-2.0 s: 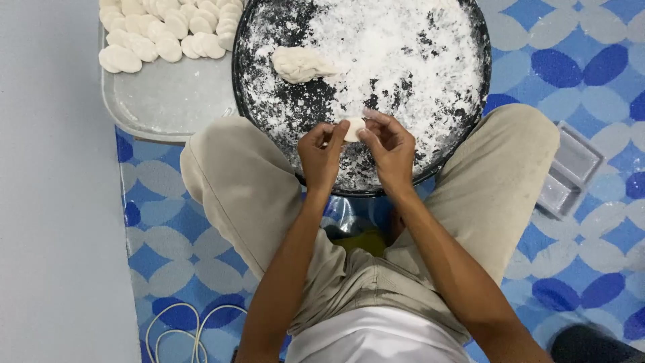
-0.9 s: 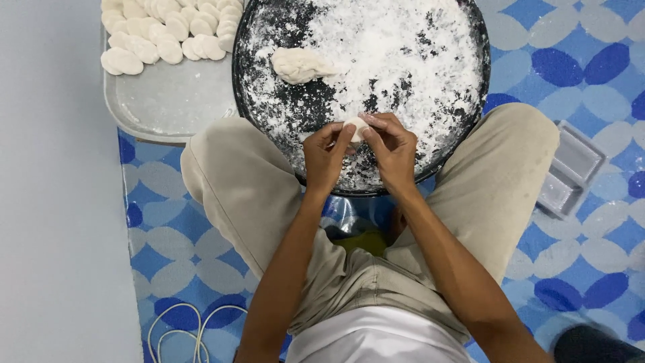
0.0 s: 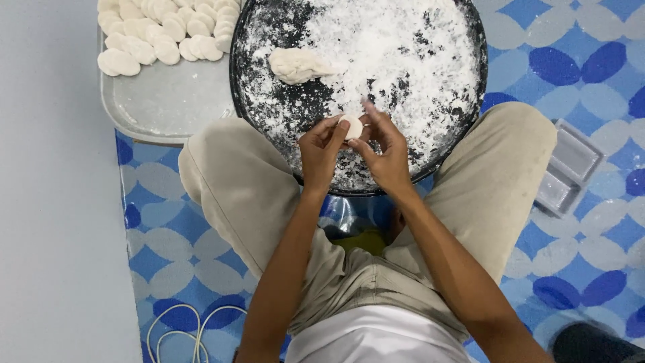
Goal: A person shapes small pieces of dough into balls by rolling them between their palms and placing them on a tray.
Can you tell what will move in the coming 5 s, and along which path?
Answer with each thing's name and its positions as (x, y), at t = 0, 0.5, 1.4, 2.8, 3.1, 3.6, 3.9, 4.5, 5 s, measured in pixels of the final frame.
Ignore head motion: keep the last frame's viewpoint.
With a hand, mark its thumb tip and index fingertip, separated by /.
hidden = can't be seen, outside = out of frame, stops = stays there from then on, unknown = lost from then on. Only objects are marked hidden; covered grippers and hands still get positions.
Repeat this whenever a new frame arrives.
flat oval dough piece: (351, 127) (348, 129) (346, 132) hidden hidden hidden (413, 26) hidden hidden
left hand: (349, 120)/(348, 114) (343, 121)/(347, 118) (336, 119)/(335, 111) (346, 131)/(352, 128) (350, 132)/(357, 132) (351, 134)/(358, 132) (351, 140)/(357, 139) (350, 144)/(356, 142) (344, 144)/(351, 142)
right hand: (353, 140)/(363, 102) (355, 134)/(357, 115) (356, 134)/(356, 126) (386, 70)/(413, 23) (376, 72)/(401, 26) (374, 71)/(402, 22) (389, 44)/outside (378, 71)/(399, 29) (368, 64)/(392, 29)

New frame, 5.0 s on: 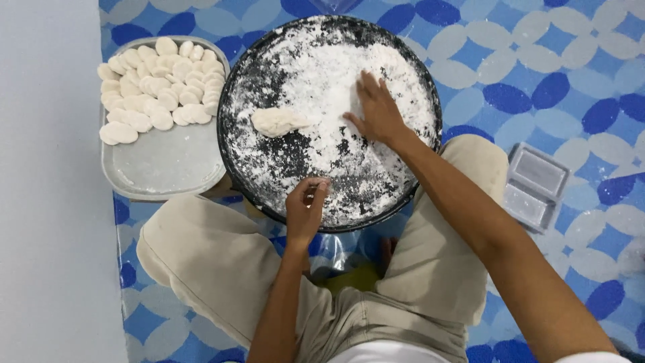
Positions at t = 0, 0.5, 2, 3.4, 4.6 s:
right hand: (338, 113)/(355, 83) (338, 111)/(355, 82) (359, 99)/(367, 93) (395, 86)/(385, 80) (354, 111)/(365, 81)

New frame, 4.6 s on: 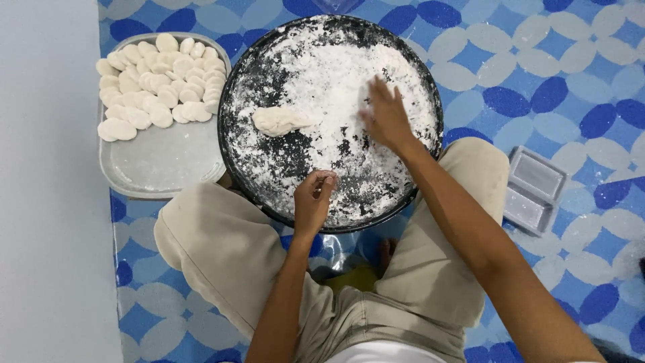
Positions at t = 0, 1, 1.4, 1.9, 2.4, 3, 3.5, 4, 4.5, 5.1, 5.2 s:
flat oval dough piece: hidden (354, 110) (329, 151) (315, 154) (147, 141) (131, 137) stops
left hand: (328, 179)/(335, 176) (325, 180)/(328, 173) (328, 155)/(323, 149) (313, 152)/(309, 145) (146, 142)/(139, 141) (124, 143)/(118, 141) (163, 105)/(157, 100) (282, 135)/(278, 103) (289, 151)/(282, 102) (280, 138)/(282, 118) (277, 138)/(282, 118)
right hand: (357, 113)/(368, 83) (357, 111)/(363, 101) (335, 152)/(332, 141) (327, 156)/(318, 148) (326, 161)/(317, 153) (330, 158)/(323, 157) (317, 131)/(318, 118) (294, 137)/(297, 116) (279, 130)/(288, 123) (288, 142)/(295, 136) (290, 148)/(295, 142)

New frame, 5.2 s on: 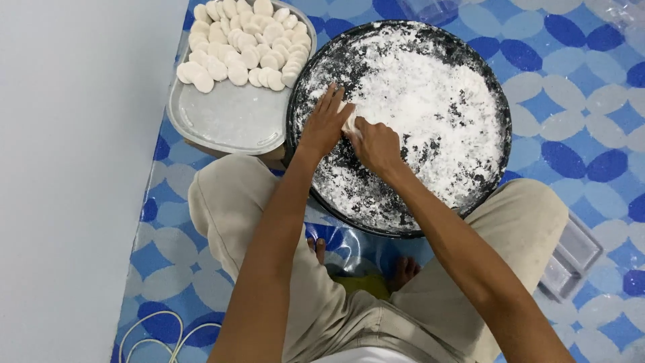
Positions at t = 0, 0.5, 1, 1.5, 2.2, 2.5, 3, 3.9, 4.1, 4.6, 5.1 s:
small dough ball: hidden (425, 184) (435, 167) (400, 153) (404, 169) (420, 168) (440, 170) (394, 169) (392, 170) (415, 170) (395, 161)
left hand: (337, 125)/(350, 107) (344, 130)/(353, 81) (424, 187)/(419, 147) (402, 160)/(396, 131) (412, 180)/(404, 143) (412, 166)/(414, 149) (402, 169)/(402, 153) (403, 170)/(409, 165) (394, 160)/(396, 149) (412, 167)/(407, 164) (399, 161)/(403, 175)
right hand: (349, 138)/(355, 133) (419, 175)/(414, 157) (478, 144)/(434, 155) (406, 175)/(412, 134) (398, 179)/(401, 153) (418, 167)/(414, 158) (459, 152)/(435, 138) (401, 184)/(402, 139) (388, 181)/(400, 138) (406, 171)/(409, 161) (392, 180)/(399, 141)

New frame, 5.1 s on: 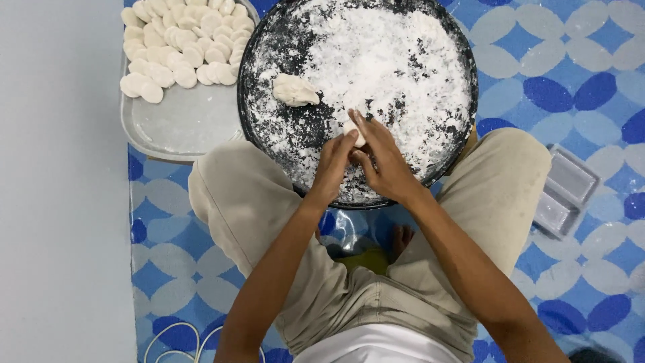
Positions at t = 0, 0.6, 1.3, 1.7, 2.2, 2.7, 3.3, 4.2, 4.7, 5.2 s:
small dough ball: (354, 134) (359, 140) (351, 143) (368, 152) (359, 143) (368, 139) (359, 142) (365, 141) (369, 149) (373, 159)
left hand: (357, 133)/(367, 146) (377, 146)/(378, 151) (365, 133)/(373, 145) (357, 133)/(387, 159) (369, 143)/(376, 152) (361, 139)/(373, 139) (362, 135)/(362, 120) (369, 137)/(376, 140) (375, 146)/(382, 146) (385, 147)/(380, 172)
right hand: (355, 154)/(351, 111) (362, 147)/(358, 126) (354, 158)/(353, 109) (355, 157)/(353, 144) (364, 161)/(371, 100) (361, 155)/(361, 115) (352, 152)/(349, 124) (363, 141)/(356, 134) (359, 165)/(364, 103) (351, 173)/(354, 129)

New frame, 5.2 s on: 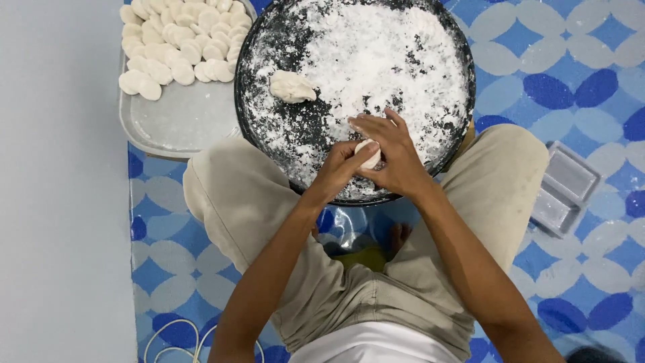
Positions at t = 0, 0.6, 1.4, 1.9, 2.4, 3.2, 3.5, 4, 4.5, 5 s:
small dough ball: (368, 154) (368, 144) (371, 150) (369, 155) (375, 142) (366, 140) (380, 130) (428, 130) (338, 143) (326, 141)
left hand: (379, 141)/(375, 167) (368, 139)/(355, 169) (373, 156)/(381, 162) (379, 142)/(388, 153) (384, 146)/(367, 171) (372, 149)/(367, 135) (377, 157)/(350, 118) (373, 145)/(353, 112) (331, 124)/(341, 119) (336, 123)/(334, 117)
right hand: (346, 169)/(348, 124) (357, 139)/(348, 130) (352, 147)/(348, 123) (355, 153)/(353, 112) (350, 138)/(357, 130) (368, 126)/(348, 120) (364, 130)/(358, 117) (464, 110)/(422, 137) (368, 161)/(347, 113) (397, 111)/(366, 84)

